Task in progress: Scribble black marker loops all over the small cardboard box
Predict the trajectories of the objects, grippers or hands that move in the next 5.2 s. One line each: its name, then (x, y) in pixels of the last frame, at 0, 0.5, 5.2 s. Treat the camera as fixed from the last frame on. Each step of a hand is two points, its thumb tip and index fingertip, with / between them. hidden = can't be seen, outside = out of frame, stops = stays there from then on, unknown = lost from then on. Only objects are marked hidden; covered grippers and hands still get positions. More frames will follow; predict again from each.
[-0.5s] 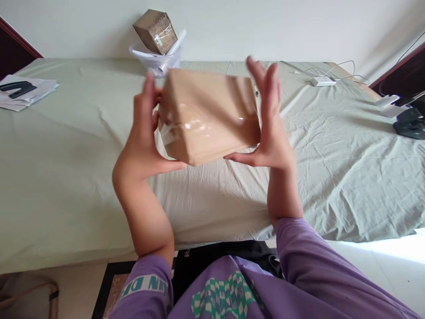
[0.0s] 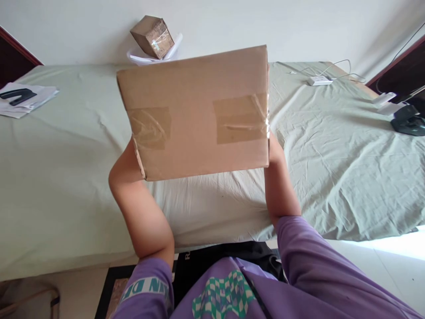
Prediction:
small cardboard box with black scribbles: (187, 124) (176, 126) (202, 115)

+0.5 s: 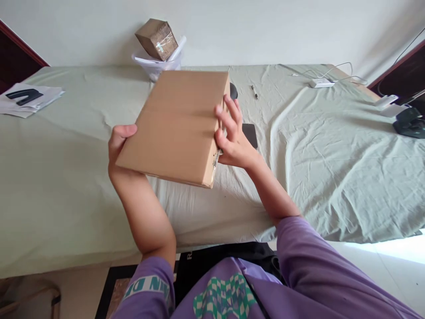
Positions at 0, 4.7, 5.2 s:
small cardboard box with black scribbles: (181, 127) (210, 115) (205, 109)
left hand: (131, 119)/(150, 119) (177, 174)/(132, 56) (154, 184)/(135, 74)

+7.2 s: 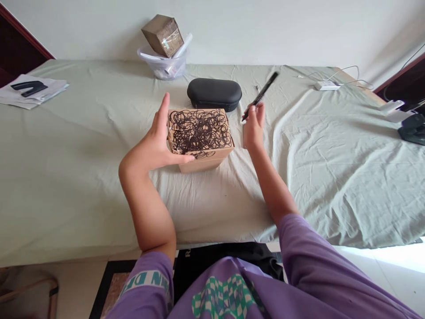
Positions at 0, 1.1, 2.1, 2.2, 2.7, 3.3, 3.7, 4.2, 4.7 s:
small cardboard box with black scribbles: (201, 137) (220, 152) (182, 132) (183, 132) (200, 136) (200, 136) (200, 136) (200, 136) (197, 133)
black marker: (261, 96) (245, 149) (222, 145) (223, 143) (229, 133) (260, 130) (250, 131) (244, 122) (224, 143)
black marker cap: hidden hidden hidden (219, 142) (213, 135) (203, 129) (210, 133) (238, 113) (223, 134)
left hand: (194, 159)/(170, 93) (216, 178)/(214, 113) (180, 141)/(144, 99) (184, 142)/(149, 100) (215, 135)/(206, 129) (205, 132)/(200, 122) (207, 136)/(210, 131) (192, 149)/(168, 92) (188, 153)/(162, 99)
right hand: (256, 107)/(246, 106) (223, 142)/(218, 138) (223, 148)/(220, 141) (223, 144)/(220, 136) (213, 141)/(212, 136) (248, 123)/(246, 126) (240, 126)/(236, 127) (233, 116)/(232, 114) (230, 142)/(219, 137)

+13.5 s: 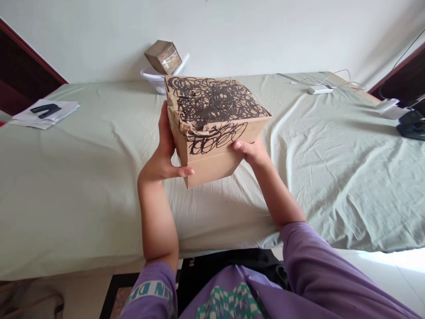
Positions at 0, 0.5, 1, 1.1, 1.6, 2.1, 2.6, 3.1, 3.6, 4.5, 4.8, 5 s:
small cardboard box with black scribbles: (214, 127) (212, 127) (209, 133) (199, 135) (190, 155) (195, 156) (194, 155) (200, 156) (202, 155) (200, 153) (199, 160) (198, 160)
black marker: hidden hidden hidden hidden hidden hidden (229, 132) (222, 131) (232, 133) (247, 141) (233, 155) (233, 157)
left hand: (190, 181)/(178, 108) (191, 173)/(179, 112) (172, 154)/(180, 115) (167, 138)/(171, 111) (175, 160)/(171, 125) (179, 162)/(177, 129) (181, 158)/(176, 130) (185, 157)/(184, 129) (186, 156)/(187, 129) (191, 169)/(187, 129) (187, 156)/(181, 133) (186, 155)/(180, 132)
right hand: (235, 145)/(224, 117) (230, 150)/(224, 115) (223, 156)/(219, 103) (215, 162)/(222, 99) (205, 175)/(208, 118) (220, 154)/(222, 146) (225, 135)/(224, 132) (218, 143)/(219, 139) (225, 138)/(219, 130) (244, 129)/(233, 127) (220, 147)/(215, 144) (219, 145)/(215, 149)

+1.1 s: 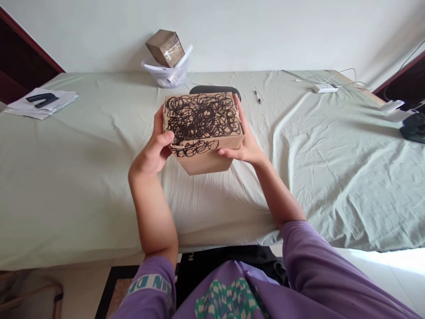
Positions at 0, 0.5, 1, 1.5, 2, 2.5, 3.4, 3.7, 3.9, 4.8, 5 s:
small cardboard box with black scribbles: (203, 130) (193, 150) (197, 152) (197, 150) (203, 151) (205, 151) (203, 149) (202, 156) (200, 156) (198, 155) (176, 137)
black marker: hidden hidden hidden (232, 129) (225, 127) (235, 130) (253, 137) (238, 152) (238, 153) (233, 152) (235, 134)
black marker cap: hidden hidden hidden (226, 132) hidden hidden hidden hidden hidden hidden (215, 150)
left hand: (170, 132)/(174, 104) (177, 155)/(173, 119) (181, 157)/(179, 123) (184, 153)/(179, 124) (188, 152)/(187, 124) (188, 151)/(190, 124) (194, 164)/(191, 123) (190, 151)/(184, 128) (189, 150)/(182, 127) (184, 150)/(177, 125) (172, 149)/(160, 118)
right hand: (219, 158)/(228, 93) (207, 171)/(212, 113) (221, 151)/(224, 142) (228, 131)/(227, 129) (220, 140)/(222, 136) (228, 134)/(222, 126) (251, 125)/(239, 123) (225, 143)/(219, 140) (223, 141)/(219, 145) (211, 143)/(208, 143) (221, 124)/(216, 121)

